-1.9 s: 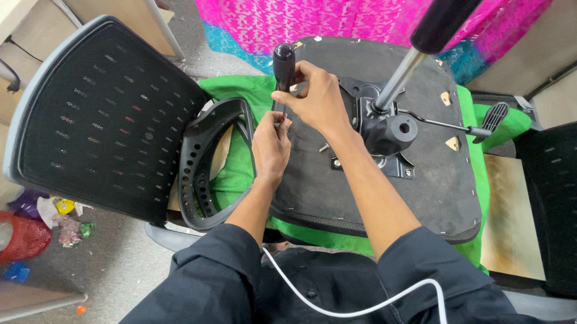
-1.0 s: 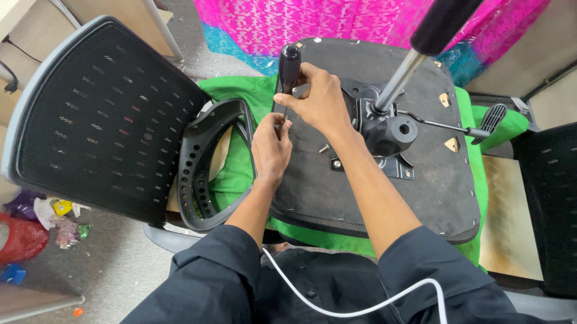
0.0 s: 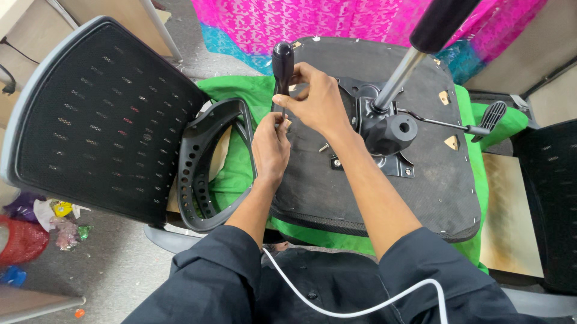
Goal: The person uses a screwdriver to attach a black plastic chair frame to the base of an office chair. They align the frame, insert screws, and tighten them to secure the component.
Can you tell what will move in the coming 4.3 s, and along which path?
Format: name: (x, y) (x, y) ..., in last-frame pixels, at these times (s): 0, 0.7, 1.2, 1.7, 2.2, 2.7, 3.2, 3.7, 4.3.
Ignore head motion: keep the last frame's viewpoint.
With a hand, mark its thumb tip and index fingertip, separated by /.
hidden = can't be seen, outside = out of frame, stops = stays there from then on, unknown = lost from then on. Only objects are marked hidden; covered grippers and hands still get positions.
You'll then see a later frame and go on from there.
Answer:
left hand: (285, 121)/(282, 116) (287, 122)/(282, 116) (287, 121)/(283, 119) (287, 121)/(281, 120) (286, 120)/(283, 119) (286, 120)/(281, 119) (290, 127)/(279, 116) (297, 132)/(278, 117) (298, 132)/(278, 117)

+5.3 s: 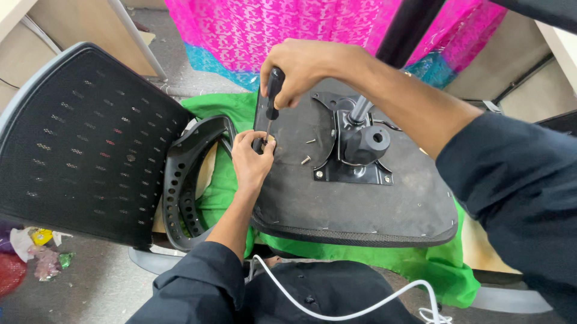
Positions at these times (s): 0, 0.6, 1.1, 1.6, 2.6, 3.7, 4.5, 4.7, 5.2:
black-handled screwdriver: (273, 101) (271, 106) (270, 101) (276, 107) (357, 108) (348, 107) (314, 84) (315, 85) (322, 74)
silver screw: (306, 160) (306, 160) (306, 160) (306, 160) (294, 138) (272, 103) (273, 97) (272, 100) (271, 102)
left hand: (272, 142)/(264, 136) (275, 145)/(260, 132) (274, 144)/(260, 133) (277, 145)/(263, 135) (292, 138)/(290, 133) (269, 104)/(272, 94) (270, 102)/(271, 92) (276, 102)/(267, 94) (271, 101)/(271, 93)
right hand: (282, 105)/(270, 95) (270, 103)/(286, 100) (266, 105)/(262, 94) (270, 101)/(289, 103) (355, 119)/(377, 104) (342, 113)/(358, 98) (308, 89)/(316, 73) (307, 89)/(316, 73) (319, 69)/(336, 55)

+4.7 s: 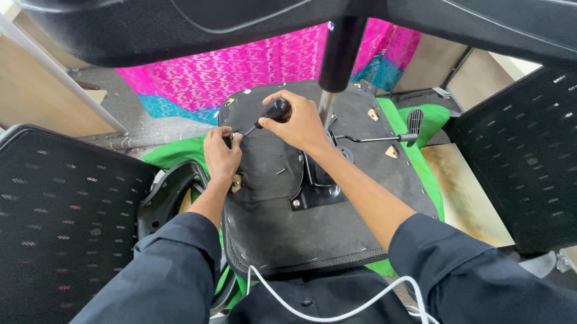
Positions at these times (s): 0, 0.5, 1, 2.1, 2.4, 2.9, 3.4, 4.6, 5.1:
black-handled screwdriver: (269, 116) (274, 104) (237, 89) (230, 92) stops
right hand: (262, 122)/(267, 105) (269, 100)/(282, 84) (224, 79)/(239, 60) (216, 86)/(232, 65) (214, 88)/(228, 63) (218, 96)/(224, 69) (216, 102)/(221, 77) (222, 106)/(222, 89) (221, 107)/(226, 97)

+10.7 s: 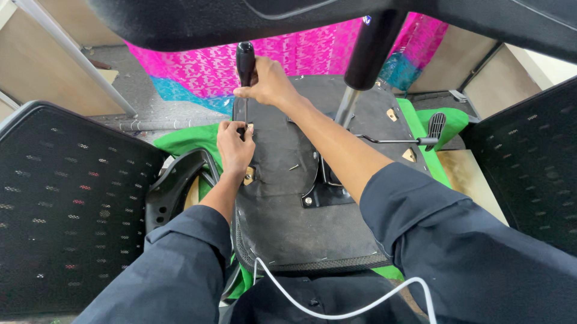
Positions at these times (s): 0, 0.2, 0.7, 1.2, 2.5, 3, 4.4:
right hand: (239, 95)/(250, 82) (233, 93)/(236, 79) (236, 93)/(244, 81) (235, 95)/(244, 84) (236, 95)/(234, 77) (238, 94)/(235, 78) (237, 93)/(235, 71)

